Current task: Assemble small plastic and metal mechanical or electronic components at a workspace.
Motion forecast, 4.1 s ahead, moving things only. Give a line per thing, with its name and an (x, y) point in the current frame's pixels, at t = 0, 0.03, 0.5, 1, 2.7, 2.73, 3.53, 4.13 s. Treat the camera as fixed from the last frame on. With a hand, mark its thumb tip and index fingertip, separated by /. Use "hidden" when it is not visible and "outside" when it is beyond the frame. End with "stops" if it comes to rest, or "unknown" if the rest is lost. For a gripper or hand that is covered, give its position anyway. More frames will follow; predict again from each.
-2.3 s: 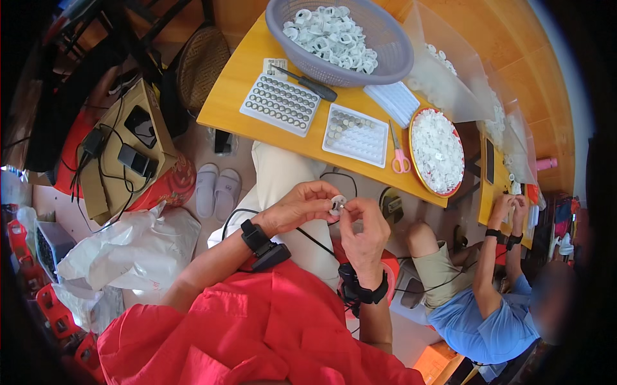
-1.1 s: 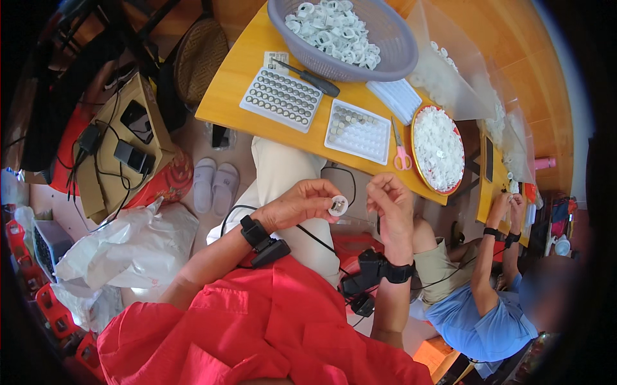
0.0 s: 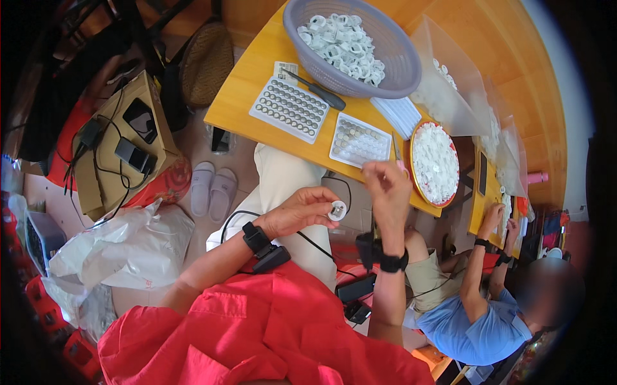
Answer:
right hand: (369, 175)/(369, 168) (367, 183)/(367, 177) (351, 214)/(354, 208) (349, 215)/(350, 213) (345, 216)/(352, 207) (343, 216)/(350, 207) (345, 214)/(349, 206) (339, 219)/(343, 206)

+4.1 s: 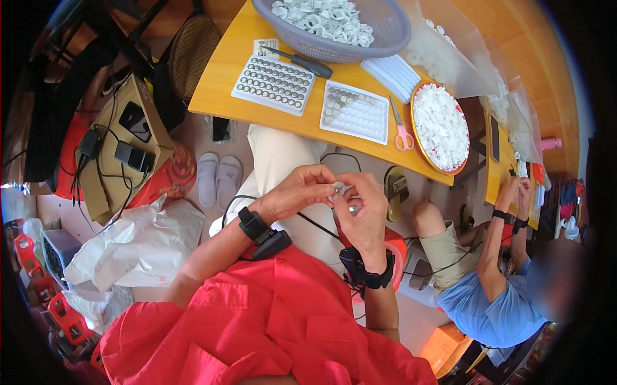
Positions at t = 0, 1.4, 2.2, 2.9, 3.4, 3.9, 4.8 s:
small white plastic cap: hidden hidden hidden (433, 151) (380, 182) (366, 191) (333, 196)
right hand: (338, 194)/(341, 180) (322, 200)/(334, 191) (442, 149)/(445, 144) (443, 150)/(437, 141) (394, 179)/(384, 177) (367, 191)/(364, 184) (341, 197)/(341, 190)

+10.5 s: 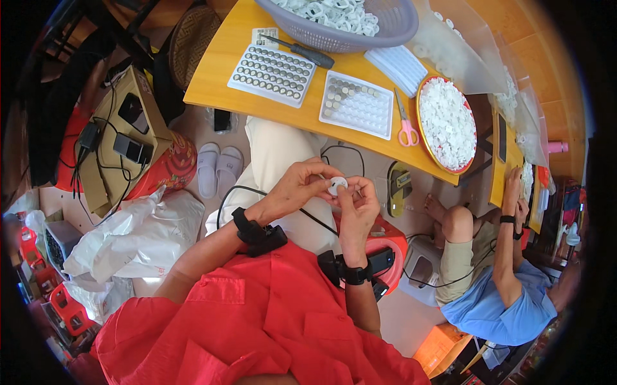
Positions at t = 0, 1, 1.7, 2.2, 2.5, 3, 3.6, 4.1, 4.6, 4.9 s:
white plastic ring housing: (337, 186) (331, 184) (488, 39) hidden hidden hidden hidden hidden hidden hidden
white plastic ring housing: hidden hidden hidden hidden hidden (351, 107) (324, 184) stops
left hand: (331, 184)/(342, 177) (324, 184)/(336, 177) (333, 182)/(342, 181) (331, 183)/(343, 181) (331, 183)/(343, 183) (323, 171)/(339, 176) (316, 175)/(333, 172) (317, 186)/(331, 172) (316, 180)/(334, 174) (315, 179)/(334, 174)
right hand: (341, 186)/(346, 182) (328, 186)/(336, 181) (491, 62)/(498, 51) (375, 40)/(378, 37) (372, 43)/(377, 39) (363, 107)/(366, 99) (335, 191)/(341, 174) (321, 199)/(336, 178) (324, 201)/(336, 179) (330, 195)/(344, 173)

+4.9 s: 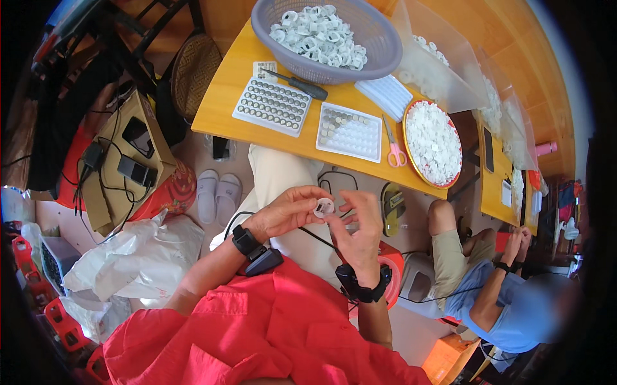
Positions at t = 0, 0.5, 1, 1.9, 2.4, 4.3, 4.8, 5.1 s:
right hand: (327, 214)/(339, 193) (354, 152)/(354, 146) (333, 134)/(334, 130) (330, 210)/(331, 206) (325, 212)/(333, 208) (376, 141)/(377, 138) (337, 208)/(339, 204) (335, 212)/(334, 207)

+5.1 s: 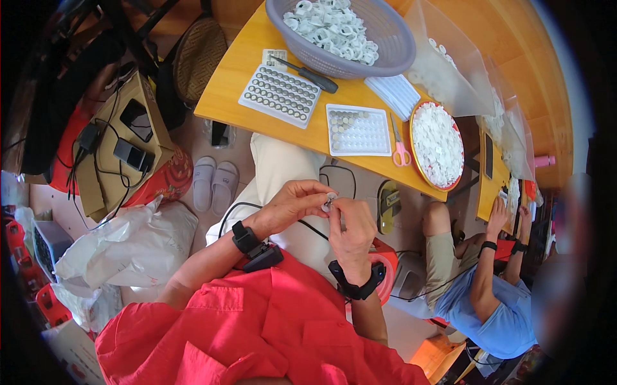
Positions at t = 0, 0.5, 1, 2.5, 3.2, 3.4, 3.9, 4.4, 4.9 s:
right hand: (338, 207)/(339, 202) (333, 205)/(336, 202) (330, 207)/(333, 203) (338, 206)/(344, 203) (337, 207)/(346, 199) (337, 210)/(343, 195) (334, 209)/(337, 199) (344, 212)/(357, 197) (321, 214)/(334, 201)

